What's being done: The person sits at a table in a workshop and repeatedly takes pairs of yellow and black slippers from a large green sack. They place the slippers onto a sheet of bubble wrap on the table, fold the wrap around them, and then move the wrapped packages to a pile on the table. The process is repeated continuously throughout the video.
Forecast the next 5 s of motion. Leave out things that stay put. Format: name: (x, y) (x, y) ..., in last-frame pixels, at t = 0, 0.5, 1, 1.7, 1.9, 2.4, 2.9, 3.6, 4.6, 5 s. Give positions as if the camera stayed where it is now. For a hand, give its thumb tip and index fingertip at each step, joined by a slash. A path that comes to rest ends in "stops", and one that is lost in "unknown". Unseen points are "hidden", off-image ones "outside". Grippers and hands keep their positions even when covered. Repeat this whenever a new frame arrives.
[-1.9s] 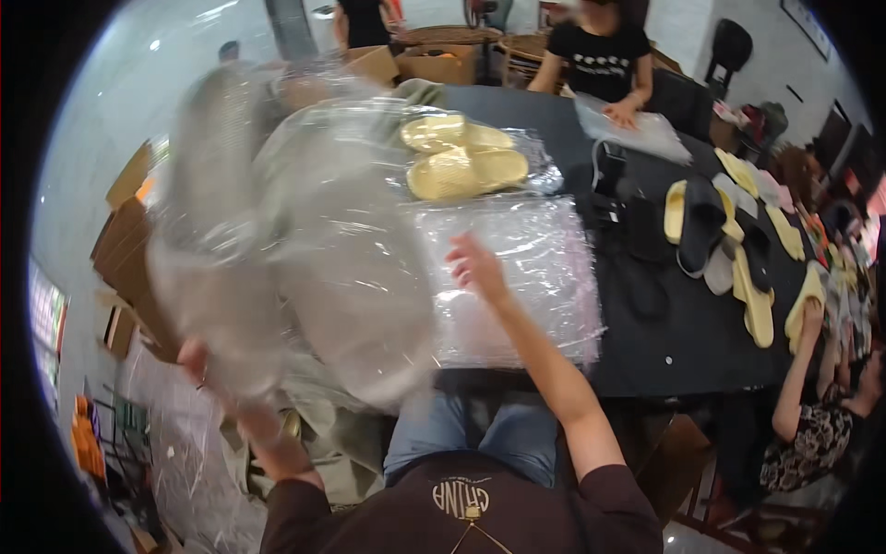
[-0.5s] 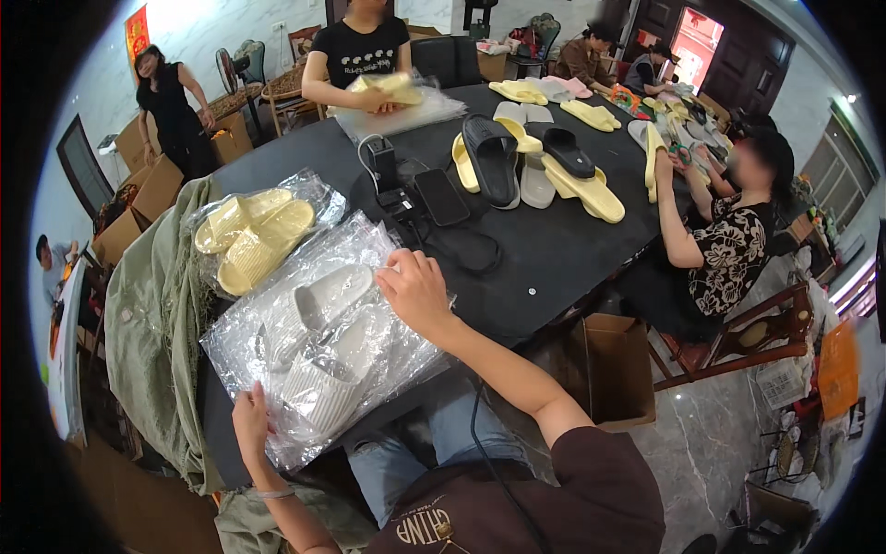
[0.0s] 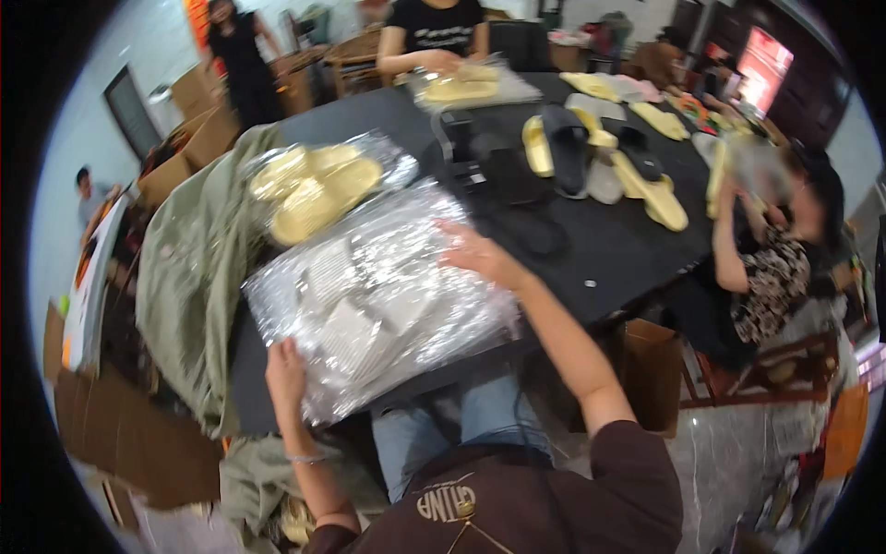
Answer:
pair of light grey slippers: (367, 305) (367, 302) (364, 301) (373, 301) (378, 301) (367, 302) (538, 183) (314, 330) (412, 271) (413, 273)
clear plastic bag: (377, 298) (378, 298) (380, 298) (371, 301) (380, 300) (379, 296) (387, 300) (401, 277) (364, 308) (373, 301)
left hand: (288, 344)/(291, 354) (307, 351)/(310, 363) (311, 360)/(298, 366) (317, 399)/(299, 375) (314, 315)/(298, 295) (311, 307)/(299, 292) (336, 313)/(303, 294) (328, 332)/(318, 317) (278, 270)/(272, 269) (306, 292)/(292, 272)
right hand: (448, 256)/(438, 251) (474, 236)/(481, 247) (458, 271)/(439, 264) (381, 303)/(364, 274) (381, 303)/(372, 271) (361, 305)/(363, 272) (528, 181)/(539, 172) (305, 324)/(326, 310) (403, 256)/(429, 257) (403, 257)/(426, 259)

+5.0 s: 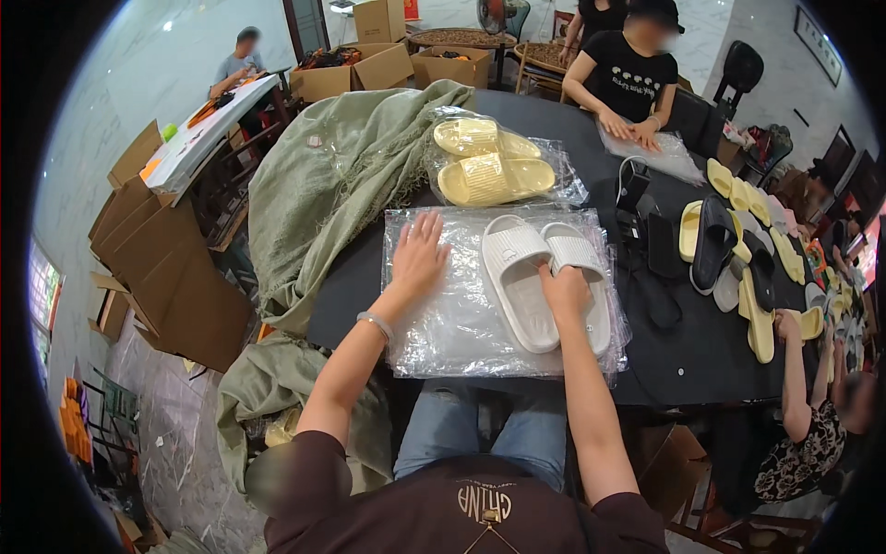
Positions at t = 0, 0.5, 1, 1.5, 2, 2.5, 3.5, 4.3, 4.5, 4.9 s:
pair of light grey slippers: (545, 284) (518, 297) (695, 261) (727, 302) (727, 302) (727, 302) (727, 302) (727, 302) hidden hidden
pair of yellow slippers: (281, 427) (281, 427) (281, 427) (281, 427) (281, 427) (292, 434) (482, 274) (507, 292) stops
clear plastic bag: hidden hidden hidden (279, 437) (279, 437) (289, 432) (481, 278) (502, 295) (504, 294) (499, 288)
left hand: (439, 248)/(435, 224) (436, 258)/(430, 232) (434, 261)/(425, 237) (443, 260)/(431, 236) (283, 403)/(279, 403) (296, 421)/(304, 419) (398, 308)/(406, 267) (438, 350)/(409, 305) (433, 346)/(419, 300) (443, 313)/(436, 276)
right hand: (544, 265)/(559, 278) (512, 285)/(526, 292) (706, 254)/(710, 282) (694, 226)/(712, 216) (474, 278)/(470, 266) (472, 280)/(466, 268) (620, 244)/(592, 229) (615, 255)/(618, 236) (634, 263)/(631, 246) (536, 300)/(522, 282)

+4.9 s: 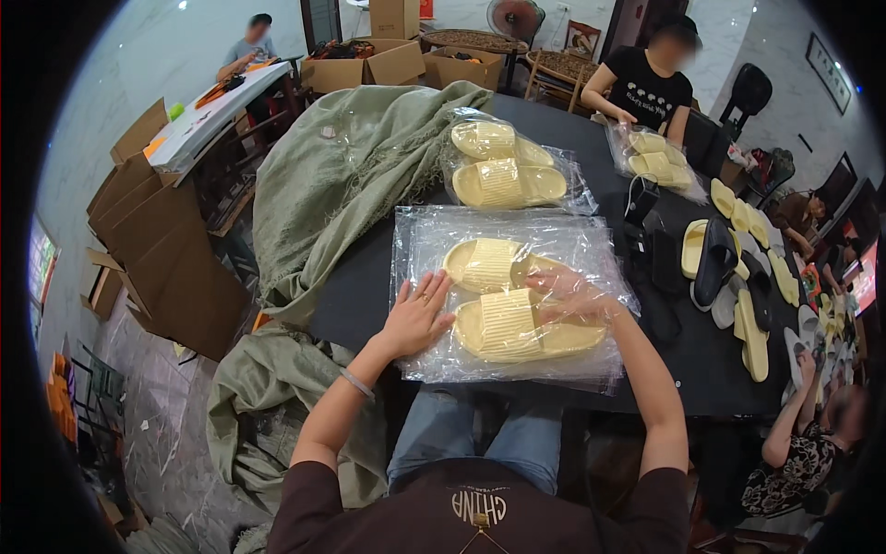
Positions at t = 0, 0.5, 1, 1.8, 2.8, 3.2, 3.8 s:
pair of yellow slippers: (519, 298) (593, 300) (735, 248) (479, 300) (512, 271) (568, 283) (739, 296)
left hand: (451, 315)/(446, 278) (448, 314)/(441, 283) (444, 288)/(425, 280) (442, 304)/(432, 278) (459, 347)/(459, 310) (466, 349)/(463, 304) (472, 361)/(461, 309)
right hand: (544, 307)/(531, 289) (604, 300)/(596, 289) (734, 237)/(736, 219) (487, 293)/(488, 276) (523, 266)/(532, 255) (575, 273)/(579, 258) (725, 242)/(735, 228)

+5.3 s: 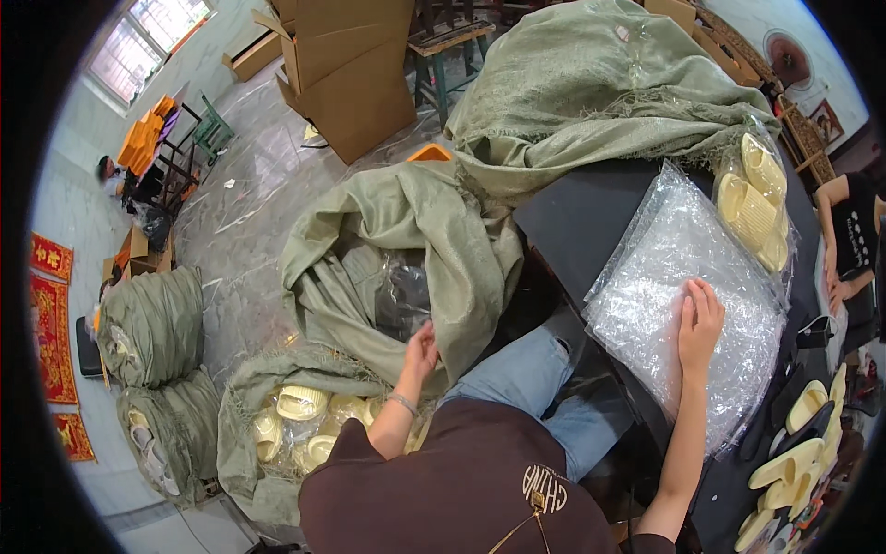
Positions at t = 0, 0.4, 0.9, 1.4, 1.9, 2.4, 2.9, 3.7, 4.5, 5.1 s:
pair of black slippers: (404, 294) (399, 291) (398, 274) (388, 261) (380, 287) (330, 245) (732, 266) (726, 329) (717, 321) (847, 399)
clear plastic bag: (404, 291) (399, 288) (397, 273) (386, 260) (377, 289) (324, 257) (708, 260) (703, 316) (696, 313) (692, 321)
left hand: (422, 321)/(433, 323) (403, 310)/(426, 310) (380, 292)/(381, 289) (392, 277)/(391, 272) (354, 321)/(362, 316) (290, 320)/(290, 286) (638, 238)/(652, 224) (659, 290)/(662, 271) (649, 292)/(659, 251) (651, 296)/(664, 258)
right hand: (690, 301)/(693, 284) (690, 298)/(692, 282) (690, 303)/(693, 288) (682, 301)/(687, 289) (682, 299)/(685, 286) (688, 300)/(690, 287) (802, 349)/(788, 310) (781, 376)/(781, 356) (724, 320)/(723, 308) unknown

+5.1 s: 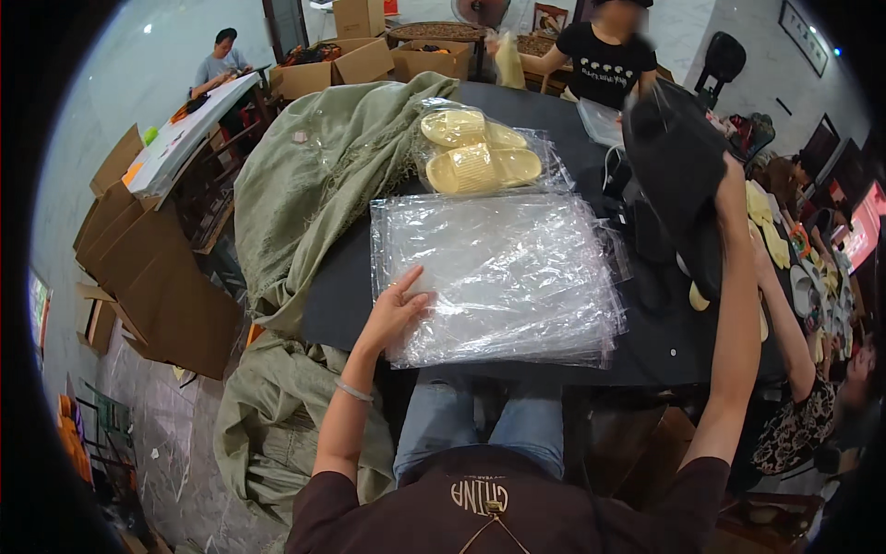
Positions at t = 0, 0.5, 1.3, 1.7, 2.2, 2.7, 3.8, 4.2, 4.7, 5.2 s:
pair of black slippers: (678, 173) (411, 304) (529, 260) (521, 245) (534, 273) (731, 219) hidden hidden hidden hidden
left hand: (428, 302)/(421, 268) (396, 317)/(385, 279) (422, 311)/(381, 246) (443, 361)/(426, 288) (442, 362)/(421, 287) (441, 361)/(422, 287) (334, 421)/(334, 423) (345, 351)/(335, 344) (322, 375)/(329, 371) (299, 382)/(304, 375)
right hand: (713, 154)/(704, 148) (420, 284)/(423, 272) (527, 247)/(541, 236) (533, 221)/(537, 217) (536, 261)/(542, 253) (741, 203)/(750, 196) (456, 284)/(447, 269) (463, 287)/(453, 272) stops

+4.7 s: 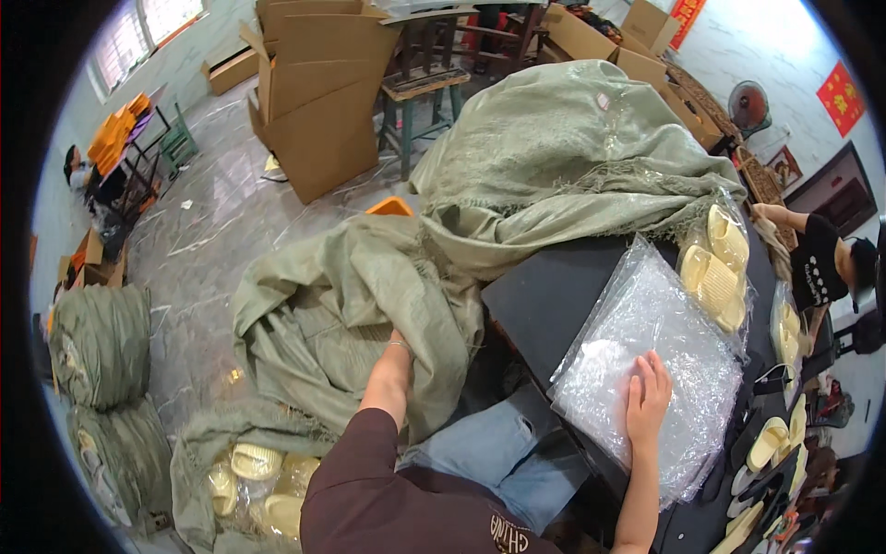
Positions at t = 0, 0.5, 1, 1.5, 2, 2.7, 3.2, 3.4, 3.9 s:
pair of yellow slippers: hidden hidden (278, 336) (688, 352) (674, 400) stops
clear plastic bag: hidden hidden (287, 351) (678, 354) (668, 399) (664, 392) (673, 384) (671, 394) (678, 405)
left hand: (416, 298)/(423, 298) (392, 286)/(400, 283) (277, 380)/(270, 366) (585, 287)/(591, 267) (631, 315)/(629, 286) (608, 361)/(617, 320) (669, 242)/(651, 242) (648, 260)/(642, 244) (603, 364)/(620, 324)
right hand: (639, 381)/(644, 361) (636, 382)/(642, 362) (641, 374)/(643, 355) (750, 407)/(726, 368) (696, 448)/(702, 443) (746, 426)/(721, 409) (728, 426)/(720, 420) (729, 427)/(718, 419) (701, 423)/(707, 401)

